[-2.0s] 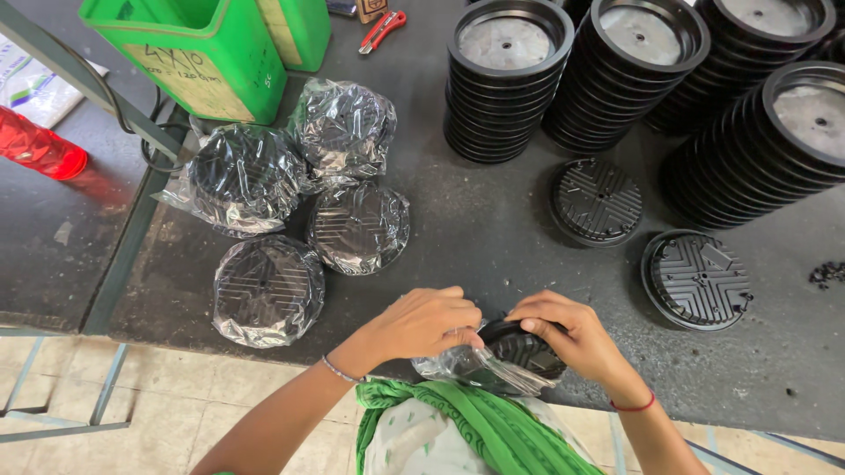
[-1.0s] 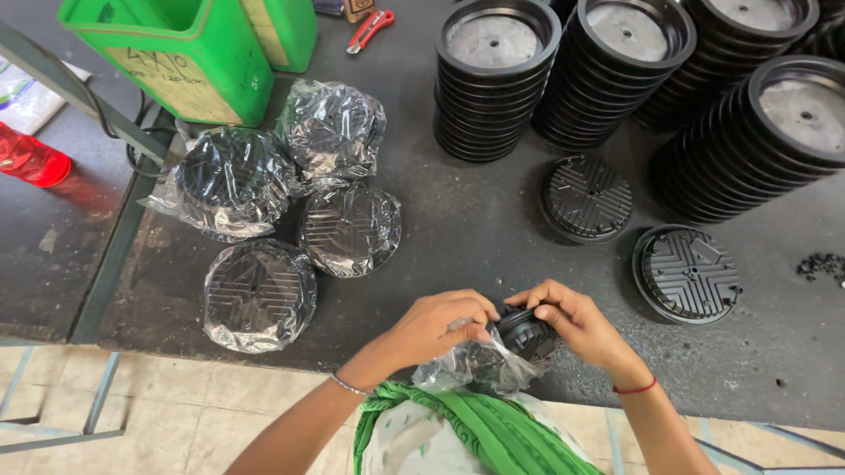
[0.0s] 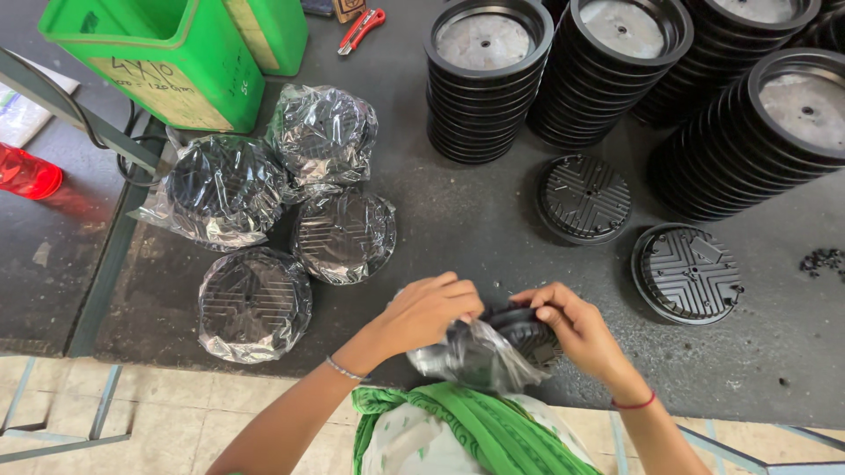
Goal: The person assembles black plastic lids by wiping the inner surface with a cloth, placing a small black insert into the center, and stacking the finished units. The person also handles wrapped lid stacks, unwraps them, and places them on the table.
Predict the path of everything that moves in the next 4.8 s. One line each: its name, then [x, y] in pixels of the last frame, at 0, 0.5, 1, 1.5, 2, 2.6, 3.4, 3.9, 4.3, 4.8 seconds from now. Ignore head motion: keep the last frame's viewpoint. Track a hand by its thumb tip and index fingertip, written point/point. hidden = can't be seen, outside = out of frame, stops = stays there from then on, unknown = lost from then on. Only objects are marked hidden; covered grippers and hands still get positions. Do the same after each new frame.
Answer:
black patterned lid stack: [515, 346] [503, 340] [501, 339] [504, 339] [506, 255] [479, 216] stops
clear plastic bag: [473, 356] [469, 353] [465, 352] [476, 361] [435, 346] [380, 347] [312, 361] [373, 355] [523, 387] [557, 398]
second black patterned lid stack: [323, 133] [323, 133] [323, 133] [323, 133] [323, 133] [323, 133] [328, 129] [456, 227] [589, 341] [605, 340]
second clear plastic bag: [323, 136] [323, 136] [323, 136] [323, 136] [323, 136] [323, 136] [324, 131] [445, 226] [587, 337] [605, 334]
left hand: [458, 317]/[469, 315] [462, 326]/[461, 313] [460, 315]/[464, 314] [458, 331]/[463, 329] [414, 327]/[393, 328] [352, 340]/[346, 332] [303, 331]/[291, 331] [379, 316]/[367, 313] [555, 348]/[556, 298] [565, 342]/[563, 322]
right hand: [540, 309]/[534, 311] [524, 291]/[521, 297] [515, 286]/[513, 291] [521, 289]/[517, 290] [560, 260]/[550, 262] [523, 239]/[532, 229] [384, 133]/[383, 133] [529, 229]/[511, 229] [603, 301]/[608, 293] [583, 347]/[580, 319]

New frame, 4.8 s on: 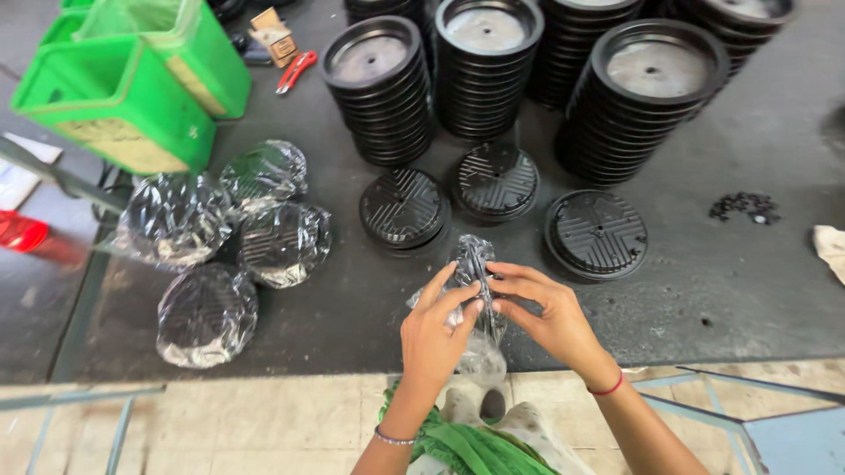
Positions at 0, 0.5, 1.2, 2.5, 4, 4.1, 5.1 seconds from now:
clear plastic bag: [475, 356] [439, 334] [451, 335] [416, 342] [367, 315] [413, 329] hidden
second black patterned lid stack: [477, 284] [478, 285] [460, 282] [493, 317] [497, 264] stops
second clear plastic bag: [474, 277] [480, 283] [459, 273] [495, 315] [452, 310] [486, 340] hidden
left hand: [478, 304]/[475, 287] [427, 281]/[423, 275] [445, 280]/[441, 278] [432, 295]/[427, 285] [361, 273]/[352, 275] [411, 280]/[402, 279] [510, 372]/[517, 352]
right hand: [497, 308]/[489, 282] [531, 274]/[528, 270] [474, 305]/[475, 294] [543, 318]/[540, 308] [522, 321]/[555, 281] [485, 366]/[526, 290] [598, 343]/[602, 323]

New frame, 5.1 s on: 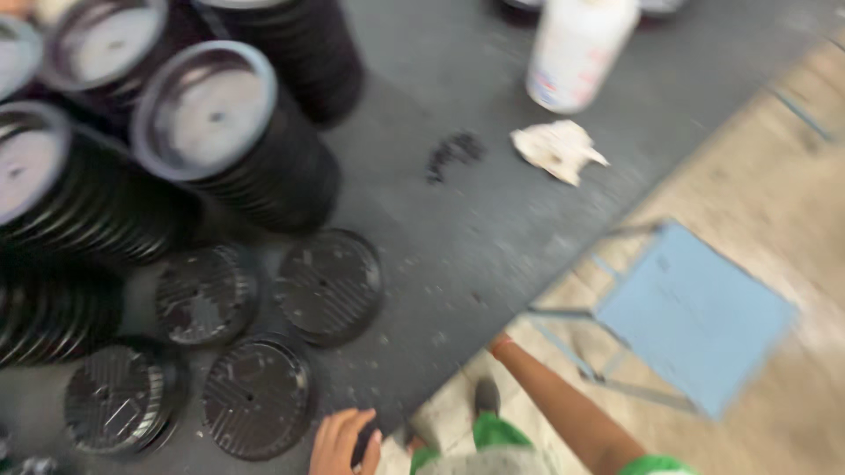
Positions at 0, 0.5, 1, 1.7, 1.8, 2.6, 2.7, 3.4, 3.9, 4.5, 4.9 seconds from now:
second black patterned lid stack: [259, 396] [259, 396] [259, 396] [259, 396] [259, 396] [236, 431] [216, 456] [213, 462] stops
black lid with metal inner plate: [329, 285] [329, 285] [329, 285] [329, 285] [329, 285] [329, 285] [329, 285] [403, 272] [448, 258] [451, 266] [451, 266]
white cloth: [558, 148] [558, 148] [558, 148] [558, 148] [558, 148] [558, 148] [558, 148] [558, 148] [558, 148] [560, 85] outside
right hand: [466, 309]/[458, 290] [448, 273]/[442, 258] [447, 267]/[439, 253] [454, 306]/[441, 288] [454, 312]/[441, 295] [518, 433]/[510, 404] [497, 413]/[492, 393] [447, 230]/[433, 237] [493, 303]/[470, 296] [584, 93]/[572, 82] outside

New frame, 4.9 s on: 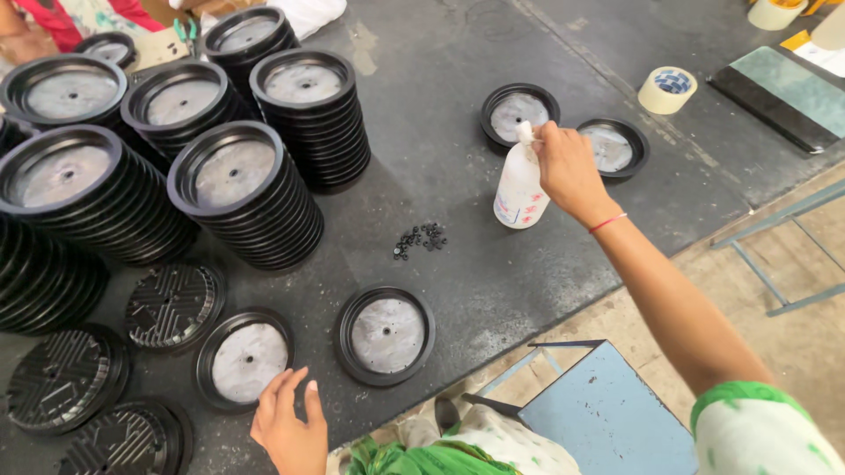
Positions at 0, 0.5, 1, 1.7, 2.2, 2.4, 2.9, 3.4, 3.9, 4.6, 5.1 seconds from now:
black lid with metal inner plate: [384, 335] [384, 335] [384, 335] [384, 335] [391, 332] [391, 330] [392, 331] [385, 329] [403, 322] [401, 324] [390, 324]
white cloth: [528, 135] [535, 190] [541, 233] [551, 134] [416, 293] [431, 322] [425, 307] [440, 298] [339, 347] [334, 333] [345, 372]
white plastic bottle: [524, 182] [530, 176] [543, 165] [535, 180] stops
left hand: [314, 387]/[303, 372] [313, 388]/[305, 373] [300, 396]/[283, 381] [280, 404]/[263, 380] [362, 336]/[341, 313] [361, 338]/[347, 313] [362, 339]/[350, 314] [420, 339]/[393, 313] [457, 345]/[438, 315] [453, 345]/[435, 317] [403, 400]/[398, 382]
right hand: [533, 145]/[534, 135] [547, 134]/[550, 130] [550, 194]/[534, 185] [562, 153]/[551, 146] [440, 307]/[419, 300] [448, 323]/[428, 318] [442, 322]/[422, 313] [445, 308]/[433, 295] [371, 342]/[348, 342] [371, 334]/[346, 333] [367, 370]/[352, 375]

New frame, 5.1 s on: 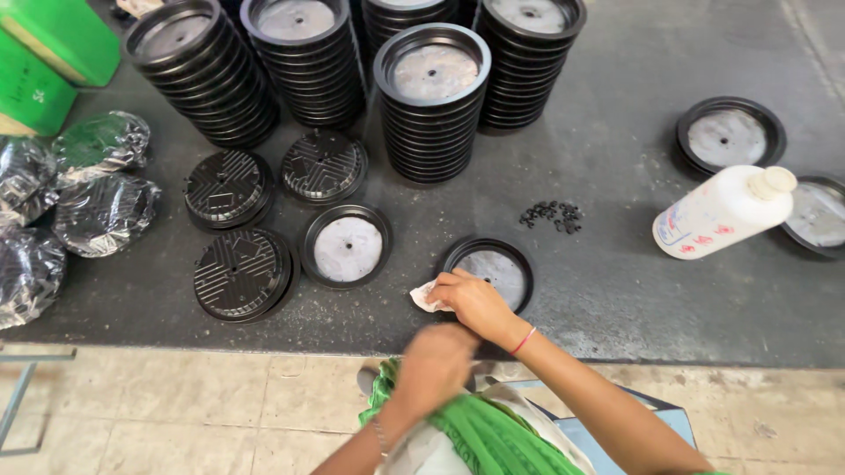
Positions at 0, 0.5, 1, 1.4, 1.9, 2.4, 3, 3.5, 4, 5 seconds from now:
black lid with metal inner plate: [486, 277] [491, 278] [488, 278] [486, 281] [456, 243] [457, 228] [454, 265] [459, 268] [462, 270] [466, 264]
white cloth: [428, 297] [451, 316] [523, 250] [517, 263] [530, 333] [649, 243] stops
left hand: [469, 347]/[470, 329] [454, 259]/[458, 236] [458, 252]/[453, 235] [454, 252]/[450, 240] [429, 238]/[414, 225] [467, 265]/[468, 249] [415, 261]/[421, 257] [419, 264]/[425, 260] [432, 273]/[430, 261] [441, 280]/[431, 253]
right hand: [447, 305]/[432, 302] [473, 326]/[453, 325] [550, 261]/[525, 257] [529, 276]/[518, 268] [544, 346]/[536, 329] [598, 247]/[601, 225] [533, 241]/[536, 235] [536, 246]/[544, 240] [467, 263]/[467, 252] [478, 262]/[477, 207]

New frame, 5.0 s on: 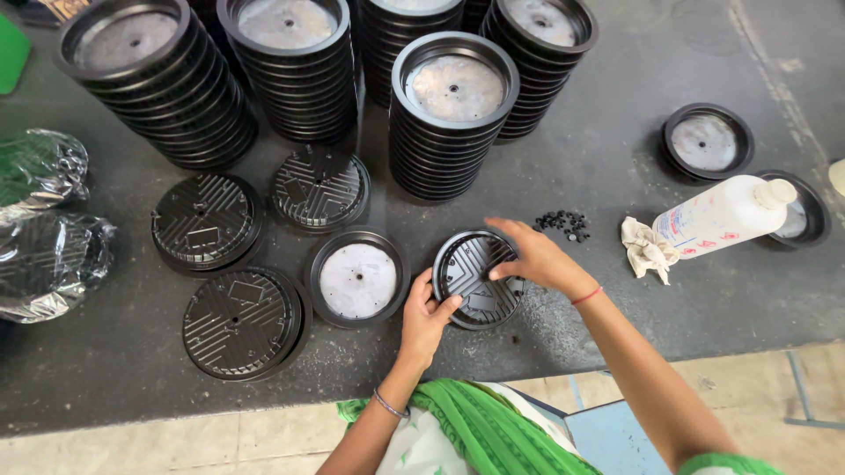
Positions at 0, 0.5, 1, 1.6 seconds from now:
black lid with metal inner plate: [478, 278] [480, 277] [483, 277] [588, 166]
right hand: [495, 277]/[489, 221] [498, 282]/[479, 220] [507, 260]/[501, 230] [587, 193]/[587, 181]

